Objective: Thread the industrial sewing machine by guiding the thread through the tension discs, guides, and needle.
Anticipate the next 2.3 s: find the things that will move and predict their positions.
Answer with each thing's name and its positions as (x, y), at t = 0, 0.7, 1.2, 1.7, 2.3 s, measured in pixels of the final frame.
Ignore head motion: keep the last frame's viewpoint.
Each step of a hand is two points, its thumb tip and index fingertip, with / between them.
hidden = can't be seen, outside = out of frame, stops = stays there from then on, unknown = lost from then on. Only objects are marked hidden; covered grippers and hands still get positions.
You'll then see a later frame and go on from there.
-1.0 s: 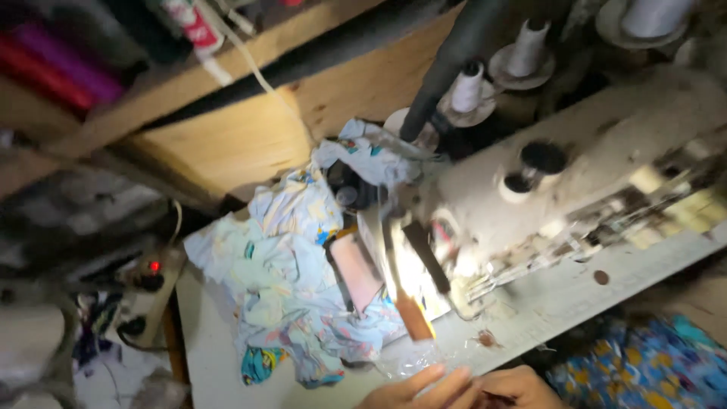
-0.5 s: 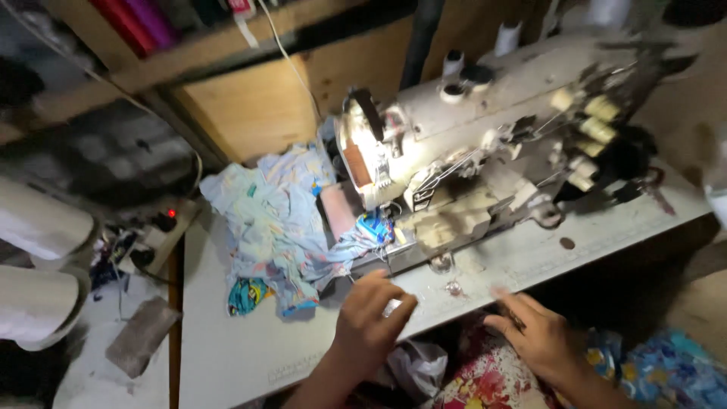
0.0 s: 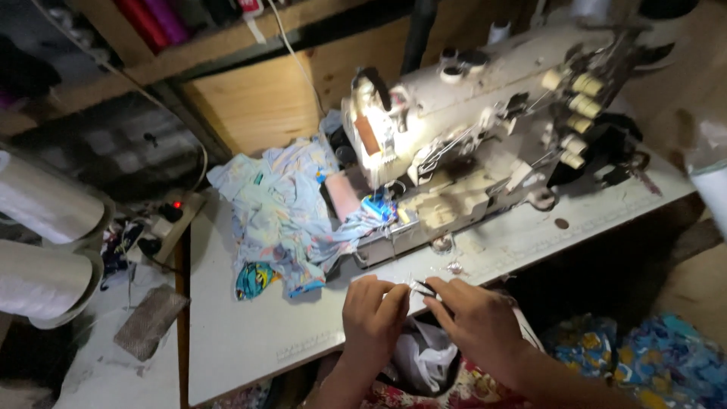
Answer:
red thread snips: (434, 293) (489, 251) (500, 246) stops
left hand: (407, 291)/(404, 292) (358, 198)/(363, 199) (343, 189)/(352, 193) (370, 217)/(375, 215) (366, 232)/(371, 234)
right hand: (427, 302)/(427, 284) (495, 255)/(486, 233) unknown

